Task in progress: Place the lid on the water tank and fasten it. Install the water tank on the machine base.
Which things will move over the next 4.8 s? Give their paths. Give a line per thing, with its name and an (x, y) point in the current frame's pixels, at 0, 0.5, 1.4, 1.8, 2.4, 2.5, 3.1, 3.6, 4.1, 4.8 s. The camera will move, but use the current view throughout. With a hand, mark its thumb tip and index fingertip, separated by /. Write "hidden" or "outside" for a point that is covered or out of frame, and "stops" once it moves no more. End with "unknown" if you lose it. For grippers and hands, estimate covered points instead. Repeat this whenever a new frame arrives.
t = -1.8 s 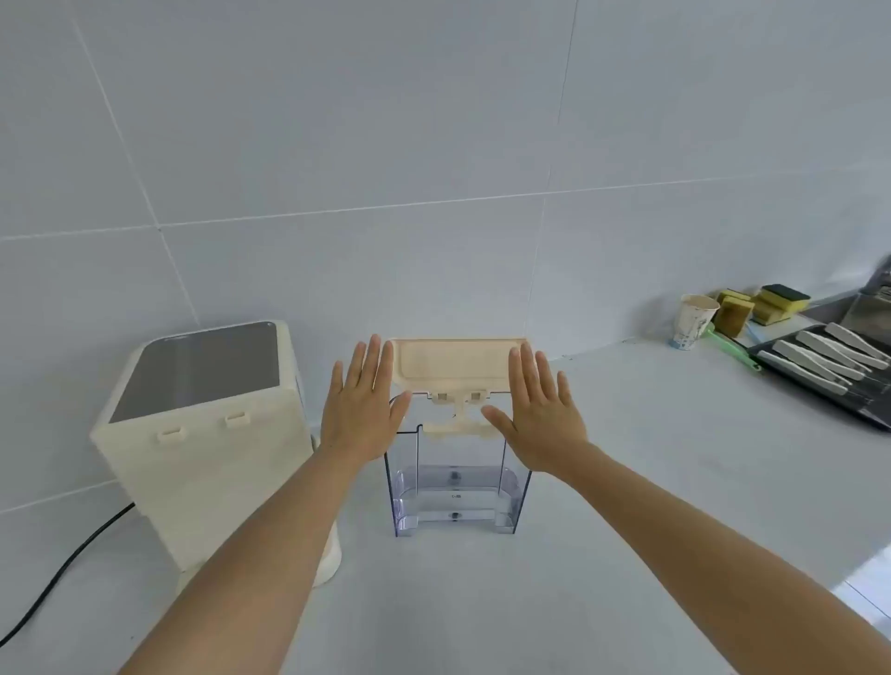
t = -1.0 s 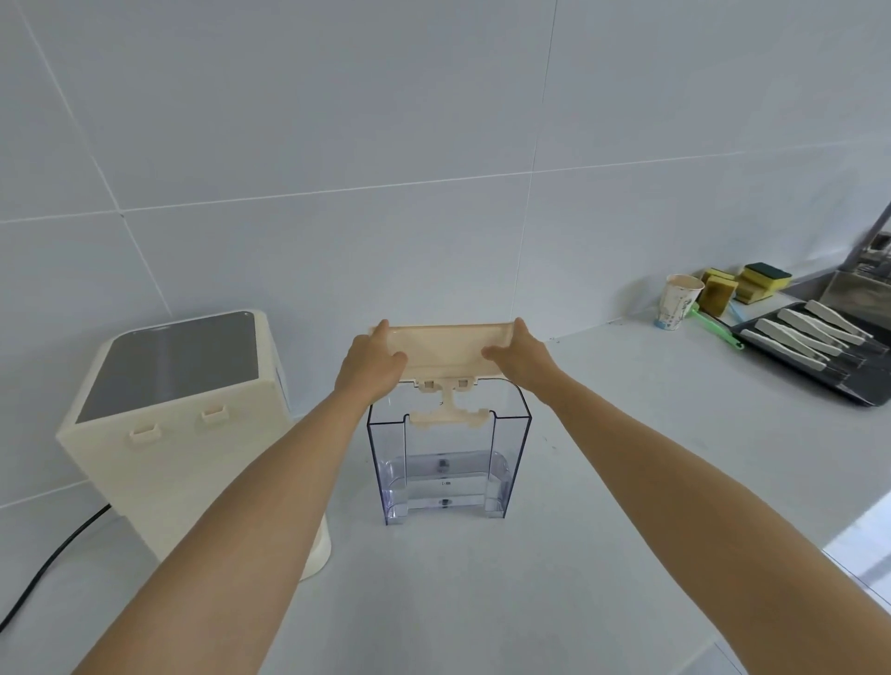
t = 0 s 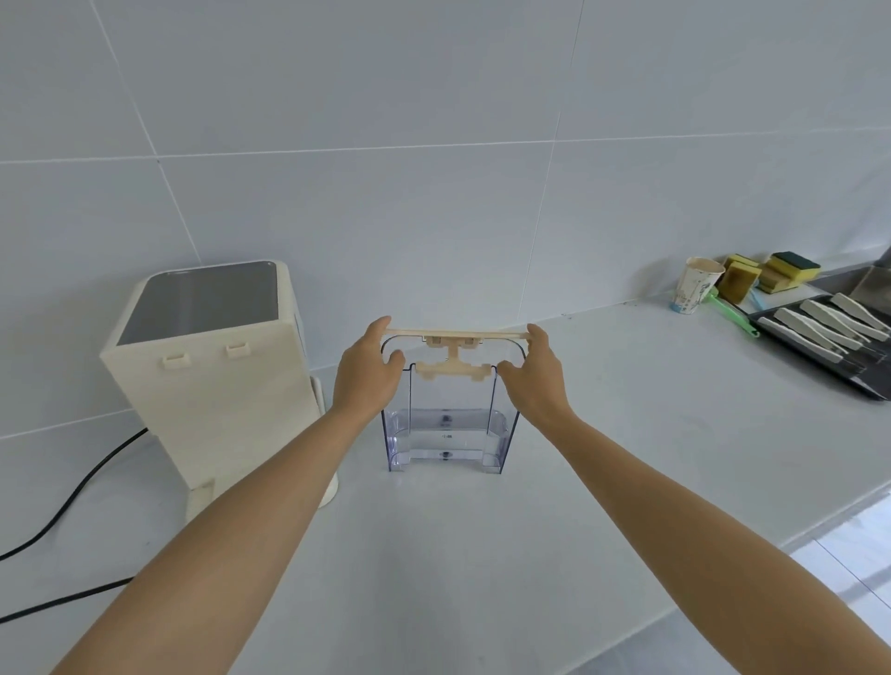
cream water tank lid: (455, 334) (454, 351) (452, 354) (452, 354) (449, 378) (450, 380) (427, 381) (422, 378) stops
clear plastic water tank: (450, 411) (450, 411) (451, 418) (451, 418) (450, 445) (449, 450) (416, 458) (416, 449) (428, 448) (423, 442)
left hand: (394, 347)/(386, 314) (398, 386)/(385, 342) (425, 405)/(375, 374) (430, 381)/(373, 368) (447, 356)/(426, 347) (450, 358)/(437, 344) (447, 358)/(439, 349) (427, 342)/(405, 319) (433, 425)/(345, 374) (400, 430)/(339, 367)
right hand: (501, 363)/(526, 323) (505, 402)/(523, 352) (509, 342)/(525, 326) (501, 356)/(501, 351) (469, 399)/(502, 402) (465, 402)/(498, 411) (408, 411)/(448, 434) (455, 376)/(470, 348) (467, 403)/(455, 319) (464, 399)/(472, 331)

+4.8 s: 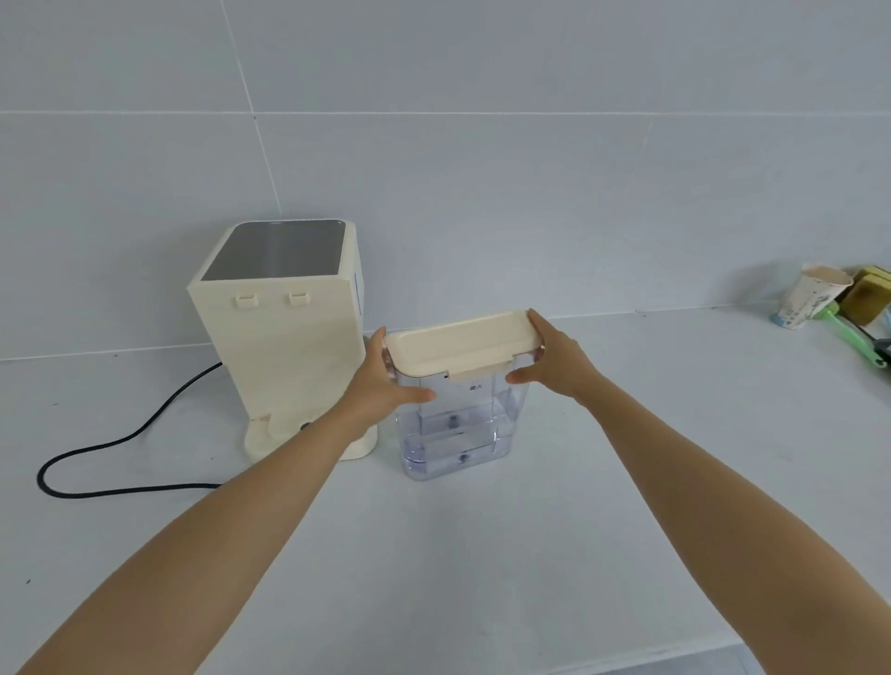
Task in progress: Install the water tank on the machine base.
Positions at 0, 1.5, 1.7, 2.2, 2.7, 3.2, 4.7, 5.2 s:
cream water tank lid: (462, 344) (460, 343) (426, 315) (287, 252) (257, 251) (257, 257) (270, 299) (270, 301)
clear plastic water tank: (461, 415) (455, 411) (424, 392) (297, 347) (270, 336) (267, 341) (274, 371) (277, 375)
left hand: (436, 397)/(388, 328) (419, 388)/(402, 334) (382, 367)/(370, 318) (236, 315)/(221, 268) (211, 310)/(205, 272) (211, 315)/(207, 277) (223, 348)/(222, 305) (226, 353)/(224, 308)
right hand: (506, 378)/(526, 311) (486, 403)/(507, 343) (458, 374)/(476, 317) (333, 316)/(358, 265) (295, 308)/(324, 268) (292, 315)/(322, 276) (303, 350)/(333, 298) (304, 353)/(336, 304)

